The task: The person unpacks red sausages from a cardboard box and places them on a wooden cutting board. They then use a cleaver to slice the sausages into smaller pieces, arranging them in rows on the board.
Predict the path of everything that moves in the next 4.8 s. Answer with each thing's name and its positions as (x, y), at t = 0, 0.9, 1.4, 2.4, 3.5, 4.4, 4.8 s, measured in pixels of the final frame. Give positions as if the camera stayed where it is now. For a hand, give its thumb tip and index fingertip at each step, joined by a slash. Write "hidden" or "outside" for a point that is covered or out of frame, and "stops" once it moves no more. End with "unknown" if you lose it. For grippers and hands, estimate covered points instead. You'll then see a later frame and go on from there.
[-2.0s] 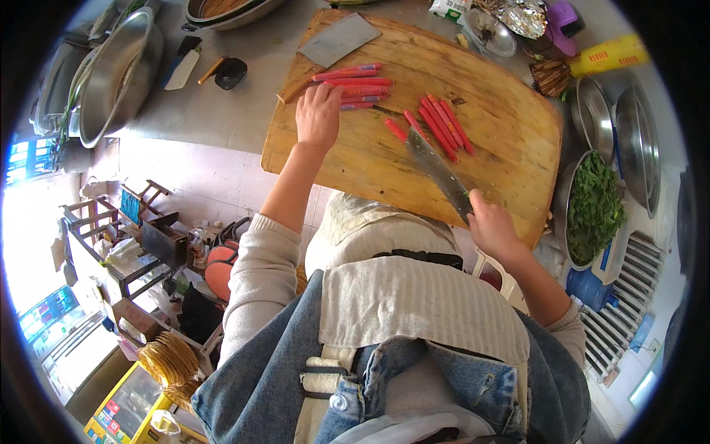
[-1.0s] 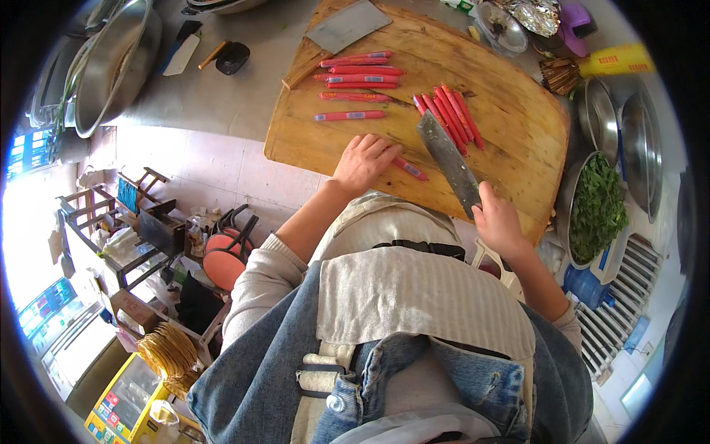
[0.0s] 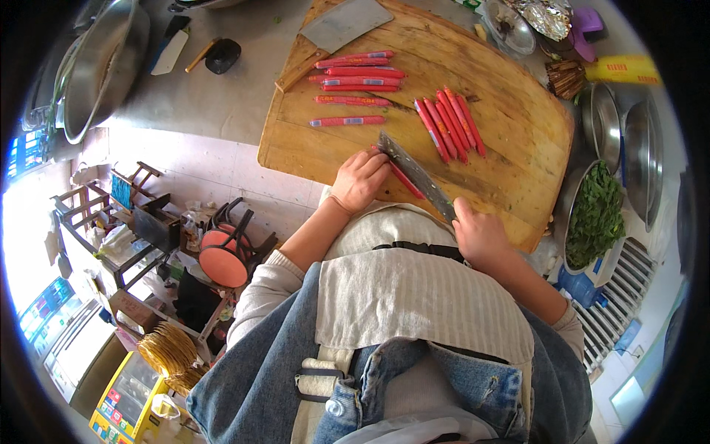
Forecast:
dark-handled cleaver: (418, 176) (404, 167) (421, 177) (452, 209) (470, 154) (415, 176) (407, 172)
red wrapped sausage: (401, 174) (399, 176) (401, 176) (403, 176) (451, 119) stops
red wrapped sausage: (347, 121) (347, 121) (347, 121) (347, 121) (384, 157) (391, 172) (387, 170)
left hand: (382, 178)/(388, 166) (382, 173)/(388, 165) (381, 160)/(375, 143) (380, 163)/(381, 150) (369, 159)/(383, 146) (377, 176)/(383, 168) (377, 177)/(381, 168)
right hand: (457, 224)/(460, 215) (455, 221)/(449, 202) (472, 218)/(465, 200) (507, 279)/(495, 235) (487, 203)/(495, 184) (455, 220)/(455, 213) (451, 222)/(452, 211)

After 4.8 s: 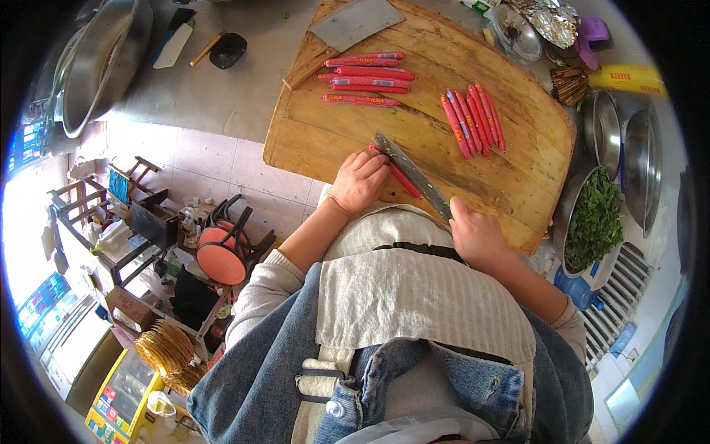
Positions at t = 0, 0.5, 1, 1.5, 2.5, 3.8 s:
dark-handled cleaver: (414, 174) (409, 170) (428, 174) (420, 174) (444, 210) (446, 171)
red wrapped sausage: (396, 172) (396, 175) (399, 178) (397, 171) (395, 174) (451, 135)
red wrapped sausage: (361, 101) (361, 101) (361, 101) (361, 101) (361, 101) (397, 162)
left hand: (383, 178)/(387, 169) (385, 180)/(388, 171) (394, 173)/(391, 162) (383, 161)/(383, 140) (376, 164)/(379, 153) (381, 162)/(394, 150)
right hand: (455, 225)/(457, 214) (456, 218)/(450, 195) (474, 218)/(468, 183) (471, 219)/(464, 198) (490, 259)/(486, 237) (474, 218)/(480, 204)

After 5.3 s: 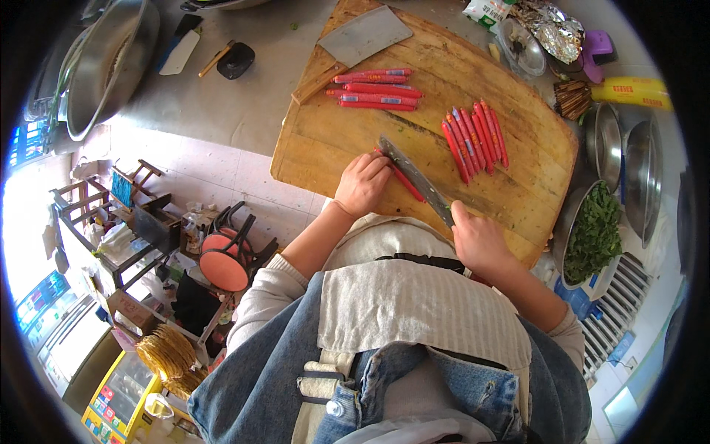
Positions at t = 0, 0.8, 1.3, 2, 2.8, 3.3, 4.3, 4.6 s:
dark-handled cleaver: (417, 180) (418, 181) (413, 178) (437, 195) (479, 205) (465, 175) stops
red wrapped sausage: (401, 176) (400, 179) (403, 176) (403, 175) (453, 158) (465, 146) stops
red wrapped sausage: (378, 105) (378, 105) (378, 105) (378, 105) (378, 105) (384, 108) (381, 131) (390, 163)
red wrapped sausage: hidden hidden hidden hidden (375, 95) (383, 100) (386, 122) (381, 123)
left hand: (385, 180)/(389, 171) (386, 174)/(385, 166) (382, 166)/(385, 151) (383, 165)/(383, 154) (435, 137)/(442, 122) (369, 107)/(382, 90) (365, 133)/(375, 121) (369, 158)/(382, 148)
right hand: (459, 228)/(458, 218) (469, 230)/(462, 214) (471, 234)/(464, 216) (495, 250)/(490, 231) (492, 255)/(500, 249) (481, 224)/(488, 210) stops

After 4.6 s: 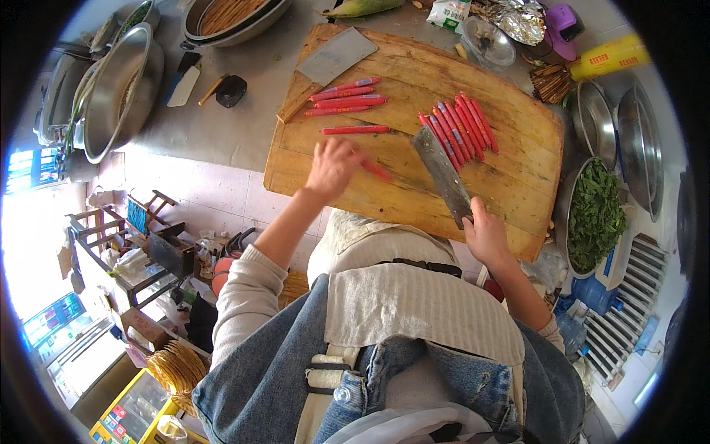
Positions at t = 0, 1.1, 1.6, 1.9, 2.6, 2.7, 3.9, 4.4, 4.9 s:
dark-handled cleaver: (443, 175) (410, 188) (402, 183) (397, 177) (414, 189) (415, 189) (477, 199) (508, 214) (529, 179)
red wrapped sausage: (369, 166) (395, 186) (394, 185) (393, 186) (396, 187) (398, 187) (422, 166) (435, 165) (423, 127)
large bunch of red sausages: (461, 130) (461, 130) (461, 130) (461, 130) (461, 130) (461, 130) (461, 130) (463, 137) (440, 108)
left hand: (352, 166)/(363, 155) (379, 189)/(384, 180) (380, 189)/(383, 180) (380, 188)/(383, 180) (381, 174)/(373, 159) (381, 178)/(377, 163) (403, 160)/(408, 144) (425, 149)/(485, 139) (416, 134)/(455, 89)
right hand: (465, 221)/(471, 205) (448, 228)/(452, 223) (450, 228)/(444, 215) (441, 222)/(436, 206) (462, 225)/(456, 210) (463, 228)/(457, 212) (491, 253)/(502, 242) (500, 259)/(509, 252) (526, 222)/(536, 211)

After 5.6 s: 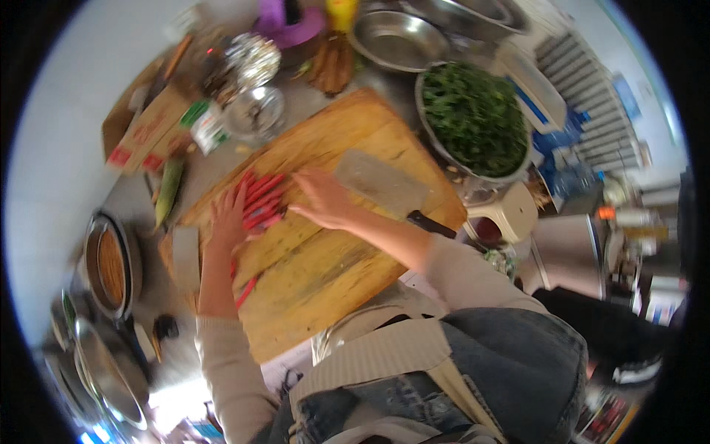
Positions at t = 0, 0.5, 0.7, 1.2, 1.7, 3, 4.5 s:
dark-handled cleaver: (384, 184) (384, 184) (384, 184) (384, 184) (385, 173) (406, 190) (348, 266)
red wrapped sausage: (245, 293) (245, 293) (245, 293) (247, 289) (325, 268) hidden hidden
large bunch of red sausages: (260, 203) (248, 212) (245, 209) (235, 216) stops
small bunch of red sausages: (220, 280) (220, 280) (220, 280) (231, 279) (318, 261) (330, 208) (330, 208)
left hand: (263, 234)/(244, 182) (257, 242)/(235, 189) (258, 238)/(227, 189) (255, 290)/(221, 267) (325, 277)/(312, 247) (321, 285)/(327, 268) (324, 288)/(321, 280)
right hand: (293, 207)/(298, 174) (238, 197)/(237, 201) (252, 217)/(247, 188) (257, 226)/(248, 201) (428, 229)/(426, 205) (434, 220)/(434, 207) (394, 278)/(391, 268)

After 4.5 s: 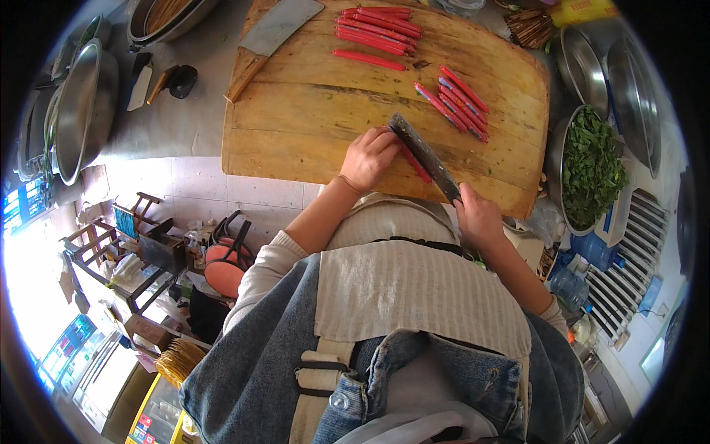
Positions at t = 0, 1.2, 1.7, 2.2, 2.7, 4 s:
dark-handled cleaver: (425, 158) (417, 150) (430, 163) (434, 171) (449, 195) (509, 164)
red wrapped sausage: (412, 159) (407, 155) (405, 153) (409, 158) (408, 157) (362, 65)
left hand: (392, 155)/(397, 146) (392, 156)/(396, 149) (392, 141)/(388, 126) (389, 146)/(395, 133) (390, 146)/(396, 137) (330, 62)/(327, 54)
right hand: (455, 203)/(462, 194) (463, 210)/(458, 192) (478, 219)/(472, 200) (473, 226)/(471, 205) (490, 247)/(488, 226) (488, 215)/(494, 207)

